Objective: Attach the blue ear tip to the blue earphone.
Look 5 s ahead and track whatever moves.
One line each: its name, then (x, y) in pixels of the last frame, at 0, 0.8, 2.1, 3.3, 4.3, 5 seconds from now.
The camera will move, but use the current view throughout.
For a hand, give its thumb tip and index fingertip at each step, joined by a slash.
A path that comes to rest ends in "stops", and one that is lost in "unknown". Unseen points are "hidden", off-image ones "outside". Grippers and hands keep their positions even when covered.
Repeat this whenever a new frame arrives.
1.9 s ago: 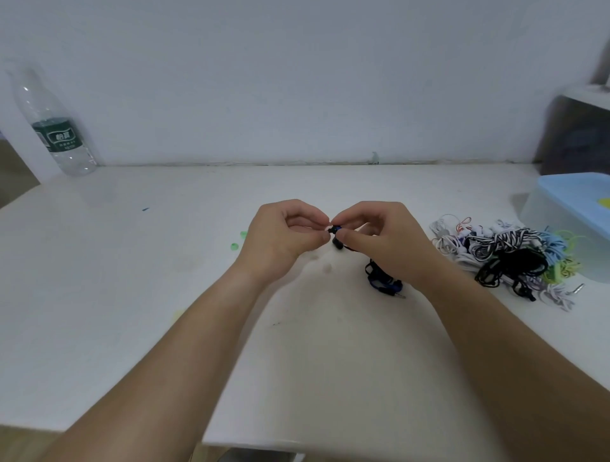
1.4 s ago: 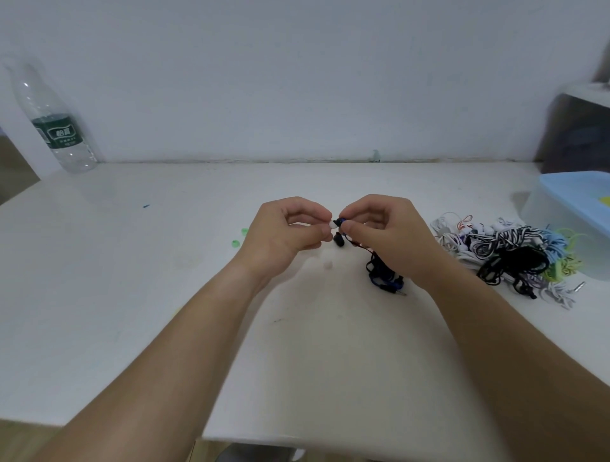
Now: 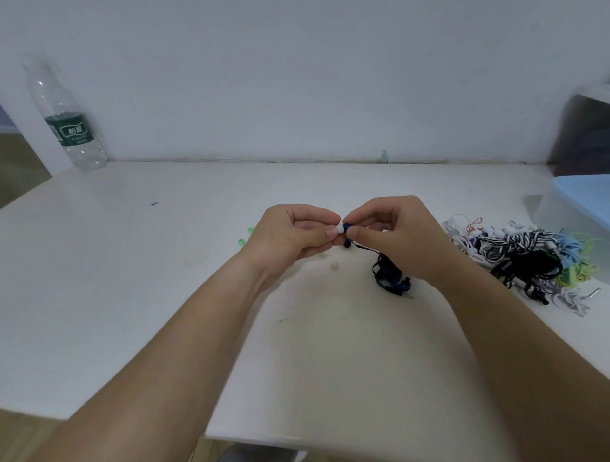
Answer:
blue earphones: (389, 272) (388, 273) (392, 263) (385, 271) (374, 274) (374, 269)
translucent white ear tip: (340, 229) (340, 223) hidden hidden hidden (366, 297)
left hand: (335, 233)/(338, 222) (333, 227)/(335, 218) (360, 228)/(354, 217) (263, 244)/(278, 245) (270, 255)/(272, 255) (295, 223)/(302, 213)
right hand: (351, 230)/(346, 227) (350, 224)/(345, 219) (394, 281)/(409, 287) (332, 216)/(336, 216) (331, 218)/(328, 217) (353, 220)/(343, 213)

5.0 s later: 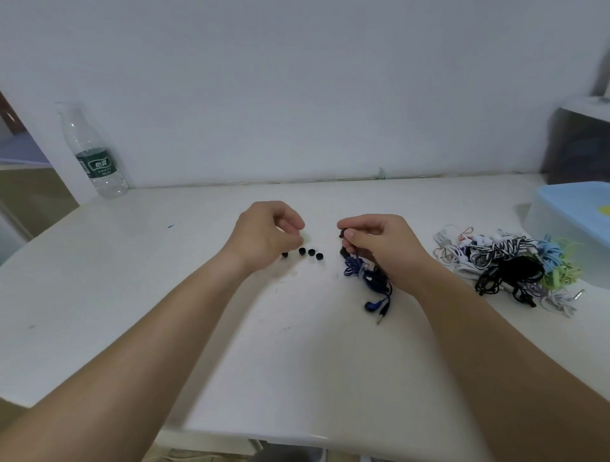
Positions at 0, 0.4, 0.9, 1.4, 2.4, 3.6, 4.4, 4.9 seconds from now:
blue earphones: (370, 279) (367, 277) (367, 278) (368, 279) (367, 279) (368, 281) (366, 279) (386, 215)
left hand: (295, 239)/(301, 230) (336, 239)/(335, 224) (334, 231)/(329, 218) (330, 233)/(325, 217) (333, 230)/(328, 219) (334, 233)/(329, 223) (342, 231)/(342, 222) (354, 234)/(361, 221)
right hand: (348, 235)/(339, 228) (347, 230)/(346, 223) (343, 232)/(345, 222) (344, 231)/(343, 222) (344, 232)/(343, 224) (346, 237)/(342, 228) (361, 245)/(371, 245) (387, 226)/(399, 238)

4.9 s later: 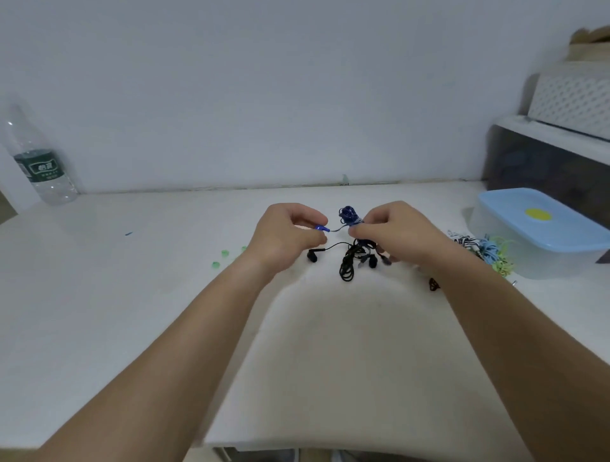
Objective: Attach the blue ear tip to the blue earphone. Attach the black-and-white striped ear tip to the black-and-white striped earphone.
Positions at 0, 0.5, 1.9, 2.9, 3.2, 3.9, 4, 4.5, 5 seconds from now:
black-and-white striped earphones: (467, 245) (467, 245) (446, 246) (344, 236) (335, 280) (352, 278) (351, 280) (349, 280) (340, 271)
left hand: (320, 237)/(326, 225) (331, 231)/(339, 222) (444, 253)/(434, 240) (315, 252)/(327, 240) (321, 278)/(315, 266) (320, 271)/(328, 257) (319, 270)/(324, 256) (309, 263)/(317, 256) (253, 242)/(271, 238)
right hand: (351, 229)/(362, 240) (337, 219)/(338, 226) (457, 243)/(459, 236) (346, 229)/(333, 230) (349, 286)/(335, 276) (335, 260)/(330, 251) (333, 262)/(330, 254) (330, 259)/(329, 259) (322, 243)/(321, 247)

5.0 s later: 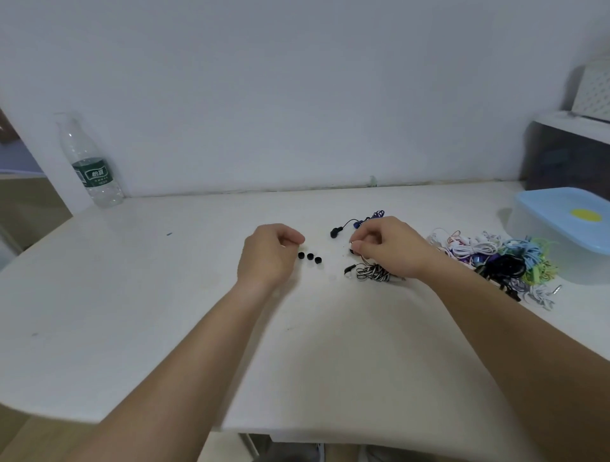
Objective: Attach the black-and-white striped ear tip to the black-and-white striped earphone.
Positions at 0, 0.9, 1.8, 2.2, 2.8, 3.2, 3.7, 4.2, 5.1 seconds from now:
black ear tip: (318, 260) hidden (344, 236) (348, 237) stops
left hand: (287, 242)/(303, 238) (305, 253)/(316, 257) (340, 243)/(342, 233) (343, 244)/(345, 232) (346, 241)/(345, 228) (350, 240)/(353, 233) stops
right hand: (353, 244)/(353, 248) (354, 250)/(350, 245) (356, 237)/(352, 231) stops

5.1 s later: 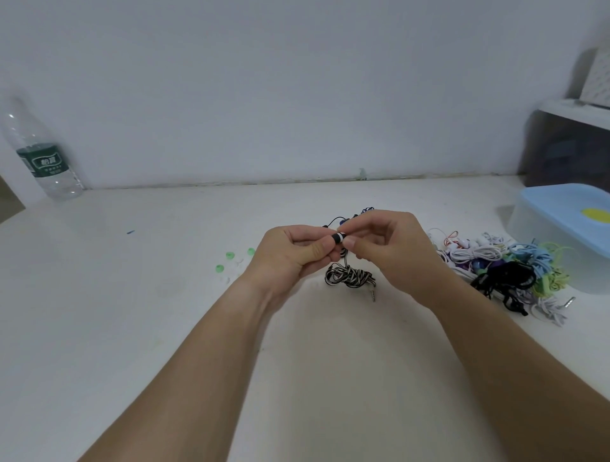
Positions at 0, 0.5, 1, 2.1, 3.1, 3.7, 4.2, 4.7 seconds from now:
black-and-white striped earphones: (350, 275) (345, 275) (347, 275) (350, 277) (346, 274) (347, 277) (343, 280) (338, 281)
black ear tip: (336, 238) (335, 236) (336, 237) (338, 239) (337, 232) (336, 235) (330, 240) (318, 250)
left hand: (333, 242)/(339, 237) (331, 240)/(339, 235) (332, 239)/(340, 235) (332, 241)/(341, 237) (333, 237)/(342, 231) (331, 225)/(341, 236) (325, 234)/(326, 235) (275, 232)/(280, 232)
right hand: (345, 241)/(340, 232) (344, 240)/(339, 230) (346, 242)/(340, 232) (346, 240)/(339, 233) (346, 235)/(343, 227) (347, 238)/(343, 230) (339, 242)/(338, 235) (327, 247)/(327, 249)

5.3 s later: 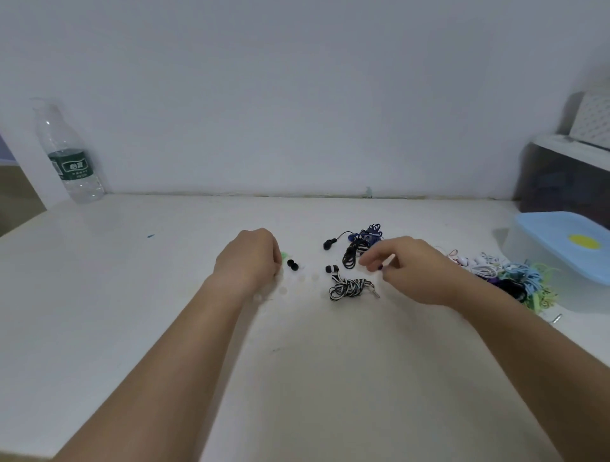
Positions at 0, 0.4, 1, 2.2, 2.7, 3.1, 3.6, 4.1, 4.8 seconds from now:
black-and-white striped earphones: (350, 287) (350, 286) (361, 289) (364, 283) (367, 282) (364, 290) stops
black ear tip: (329, 270) (329, 270) (332, 275) (339, 275) stops
black ear tip: hidden hidden hidden (330, 244) (345, 253) (346, 254) (348, 255) stops
left hand: (265, 270)/(275, 272) (258, 264)/(276, 268) (293, 240)/(299, 240) (325, 248)/(326, 240) (341, 259)/(343, 246) (342, 262)/(343, 250) (344, 264)/(343, 249) (347, 263)/(348, 249) (348, 265)/(349, 250)
right hand: (391, 267)/(360, 265) (367, 294)/(366, 281) (358, 267)/(348, 263) (358, 255)/(351, 258) (365, 255)/(351, 245) (358, 256)/(351, 250) stops

